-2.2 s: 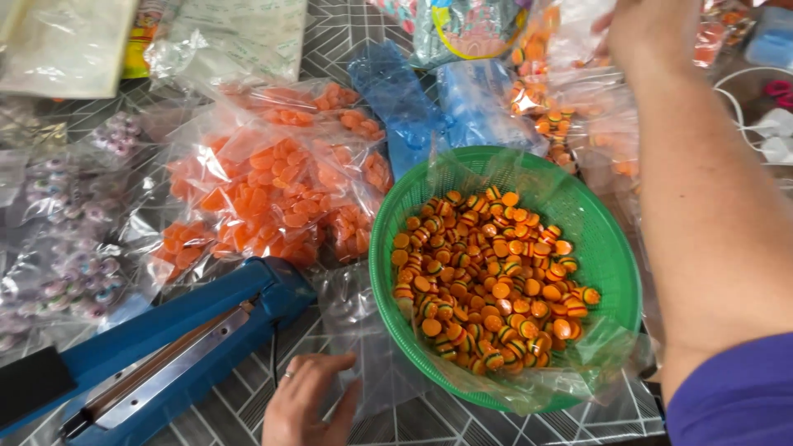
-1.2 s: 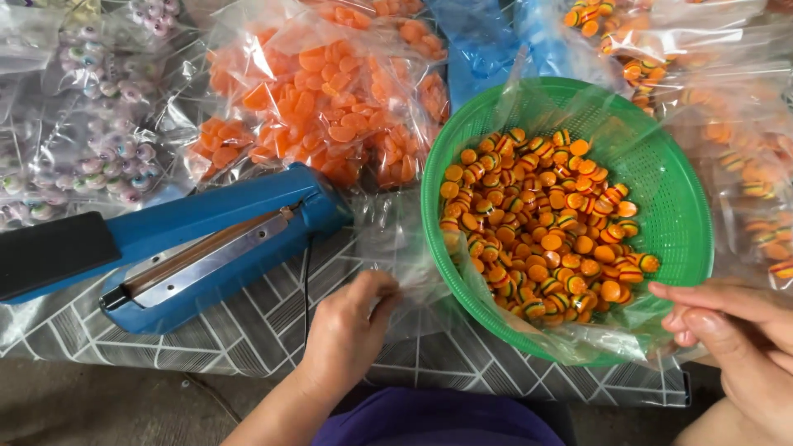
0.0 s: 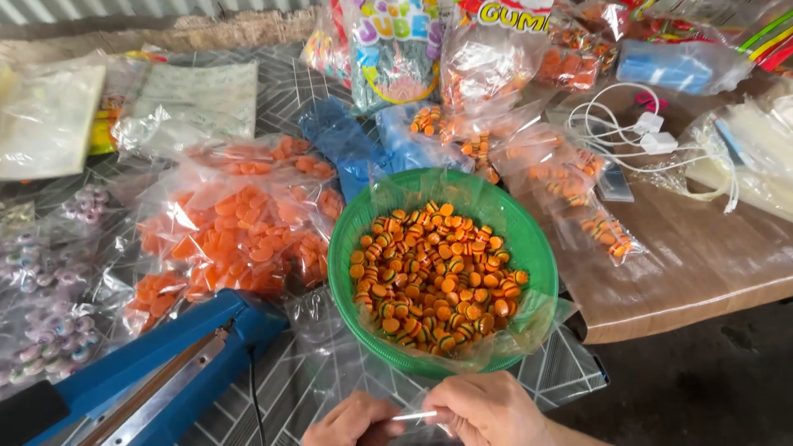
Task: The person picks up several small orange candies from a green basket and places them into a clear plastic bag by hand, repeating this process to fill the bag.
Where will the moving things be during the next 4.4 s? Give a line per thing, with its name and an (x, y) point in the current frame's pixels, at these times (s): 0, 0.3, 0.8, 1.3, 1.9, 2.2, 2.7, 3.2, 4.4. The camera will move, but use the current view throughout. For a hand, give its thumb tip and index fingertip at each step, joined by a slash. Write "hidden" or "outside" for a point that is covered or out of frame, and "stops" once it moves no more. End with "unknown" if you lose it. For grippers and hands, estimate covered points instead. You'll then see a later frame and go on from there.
small clear plastic bag: (415, 419) (400, 410) (363, 395) (416, 271) (417, 296) (431, 285) (438, 302) (404, 276) (411, 268)
handful of orange striped candies: hidden hidden hidden (471, 274) (473, 212) (438, 212) (427, 250) (397, 282) (399, 277)
left hand: (404, 417)/(399, 422) (368, 388)/(353, 392) (328, 379)/(333, 373) (383, 237)/(395, 251) (382, 264)/(378, 294) (394, 254)/(395, 262) (412, 278)/(400, 239) (417, 302)/(412, 254) (417, 287)/(407, 245)
right hand: (430, 411)/(435, 410) (500, 272)/(493, 259) (459, 330)/(452, 300) (463, 293)/(450, 280) (484, 217)/(474, 196) (439, 229)/(417, 209) (422, 269)/(429, 254) (447, 183)/(435, 169) (493, 256)/(455, 252)

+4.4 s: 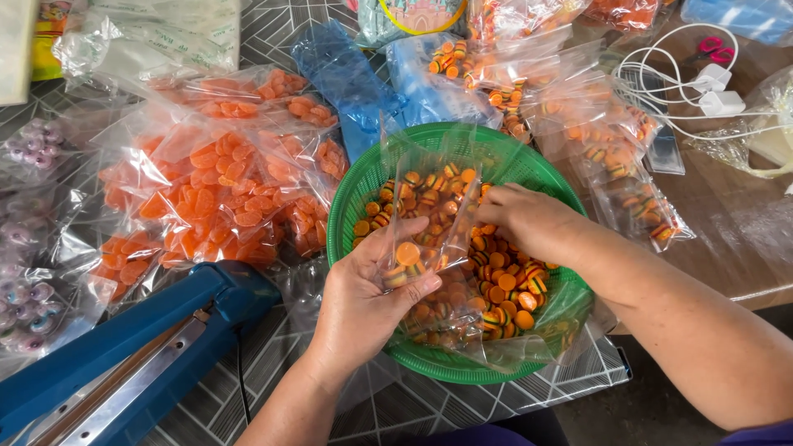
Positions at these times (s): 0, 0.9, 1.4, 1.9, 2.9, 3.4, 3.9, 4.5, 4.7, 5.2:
small clear plastic bag: (425, 248) (429, 253) (433, 244) (436, 242) (439, 289) (533, 188) (623, 71) (583, 119) stops
handful of orange striped candies: hidden (471, 208) (430, 259) (431, 259) hidden hidden hidden hidden hidden hidden
left hand: (435, 277)/(425, 224) (442, 290)/(437, 229) (436, 290)/(427, 218) (440, 287)/(428, 216) (463, 313)/(455, 266) (421, 286)/(400, 231) (337, 332)/(324, 302) (389, 323)/(406, 310) (426, 296)/(423, 315) (324, 333)/(329, 320)
right hand: (516, 231)/(472, 223) (494, 220)/(451, 188) (534, 208)/(496, 198) (544, 221)/(497, 220) (418, 274)/(402, 270) (549, 75)/(522, 55) outside (568, 119)/(575, 86) (530, 359)/(465, 250) (486, 340)/(471, 327)

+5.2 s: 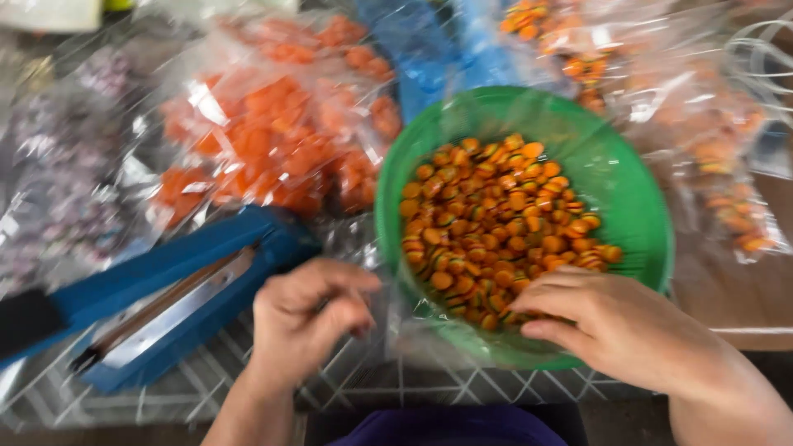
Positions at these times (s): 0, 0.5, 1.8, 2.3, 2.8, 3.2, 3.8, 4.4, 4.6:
small clear plastic bag: hidden (365, 293) (445, 427) (411, 391) (424, 365) (432, 328) (492, 316) (474, 316) (460, 317)
handful of orange striped candies: hidden hidden hidden hidden (541, 197) (545, 203) (528, 236) (495, 337) (510, 333)
left hand: (365, 297)/(372, 285) (378, 358)/(389, 349) (412, 397)/(414, 385) (370, 353)/(401, 314) (391, 326)/(412, 315) (426, 273)/(427, 283) (477, 263)/(466, 266) (516, 371)/(513, 333) (501, 345)/(493, 316)
right hand: (527, 329)/(511, 313) (524, 326)/(513, 298) (444, 213)/(433, 199) (497, 226)/(454, 218) (552, 203)/(521, 167) (579, 173)/(548, 176) (525, 266)/(508, 223) (508, 338)/(532, 370) (487, 387)/(496, 361)

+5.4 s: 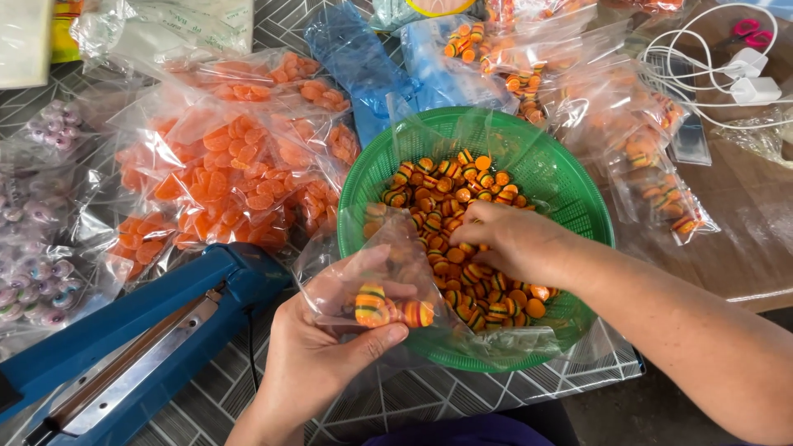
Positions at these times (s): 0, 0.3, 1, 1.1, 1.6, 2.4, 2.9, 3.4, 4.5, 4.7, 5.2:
small clear plastic bag: (378, 282) (379, 282) (398, 291) (406, 288) (423, 292) (444, 325) (396, 301) (400, 298) (416, 319) stops
handful of orange striped candies: (390, 308) (390, 310) (404, 322) (409, 321) (423, 324) hidden hidden hidden hidden hidden hidden
handful of orange striped candies: hidden (496, 223) (493, 204) (501, 190) (491, 171) (447, 324) (405, 320) (408, 316) hidden hidden hidden
handful of orange striped candies: hidden hidden hidden hidden hidden hidden hidden hidden (419, 251) (409, 260) (409, 276)
left hand: (404, 332)/(388, 256) (404, 330)/(389, 253) (417, 344)/(409, 265) (422, 344)/(420, 289) (432, 352)/(439, 273) (450, 362)/(446, 326) (402, 360)/(401, 291) (405, 351)/(406, 289) (425, 362)/(430, 287) (423, 366)/(428, 307) (422, 366)/(428, 289)
right hand: (478, 262)/(451, 245) (492, 240)/(476, 223) (500, 222)/(483, 195) (497, 216)/(485, 186) (473, 202)/(462, 175) (461, 330)/(427, 328) (497, 234)/(475, 222) (485, 264)/(481, 249) (424, 268)/(417, 233) (411, 271)/(404, 244) (428, 287)/(393, 276)

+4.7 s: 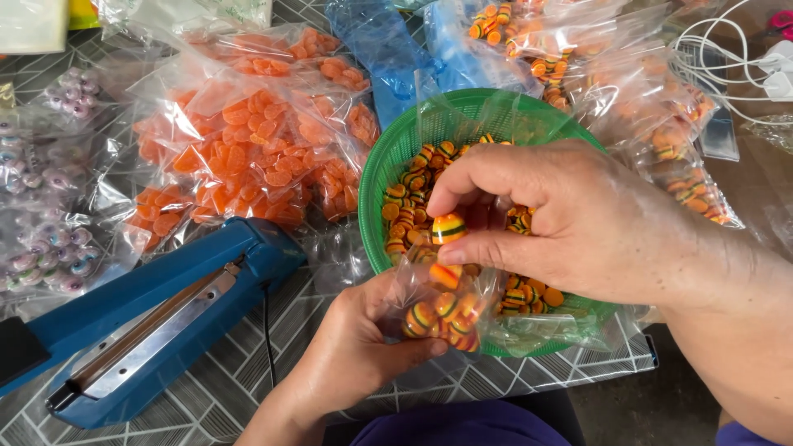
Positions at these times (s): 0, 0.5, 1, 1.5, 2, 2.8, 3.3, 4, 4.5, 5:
small clear plastic bag: (442, 301) (442, 301) (441, 293) (411, 264) (395, 253) (407, 266) (408, 268) (415, 275) stops
handful of orange striped candies: (447, 238) (449, 253) (433, 297) (399, 271) hidden hidden hidden hidden hidden hidden
left hand: (451, 347)/(458, 289) (450, 347)/(458, 270) (446, 343)/(450, 275) (424, 319)/(416, 244) (406, 307)/(394, 235) (421, 323)/(412, 244) (419, 325)/(411, 241) (421, 328)/(414, 253) stops
right hand: (449, 249)/(443, 222) (468, 265)/(433, 252) (488, 225)/(468, 209) (524, 235)/(510, 225) (483, 303)/(460, 287) outside/(414, 331) outside/(459, 319) outside/(397, 336) outside/(407, 342) outside/(434, 321)

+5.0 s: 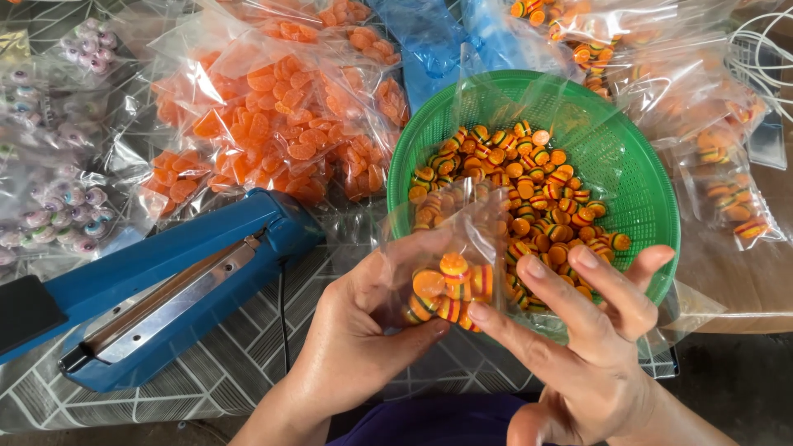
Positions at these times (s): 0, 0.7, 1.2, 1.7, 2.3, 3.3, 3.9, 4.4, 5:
small clear plastic bag: (450, 266) (431, 270) (431, 271) (440, 271) (447, 280) (464, 333) (700, 128) (755, 38) (674, 60)
handful of orange striped candies: hidden hidden (556, 229) (544, 240) hidden hidden hidden hidden hidden
left hand: (453, 321)/(455, 241) (435, 323)/(428, 240) (433, 322)/(428, 241) (444, 326)/(439, 242) (445, 328)/(448, 251) (489, 354)/(491, 315) (457, 332)/(457, 271) (420, 301)/(417, 262) (402, 324)/(407, 297)
right hand: outside/(470, 315) (527, 255)/(509, 226) (537, 250)/(529, 237) (527, 257)/(524, 244) (561, 239)/(503, 234) (457, 354)/(464, 338) outside outside (686, 52)/outside

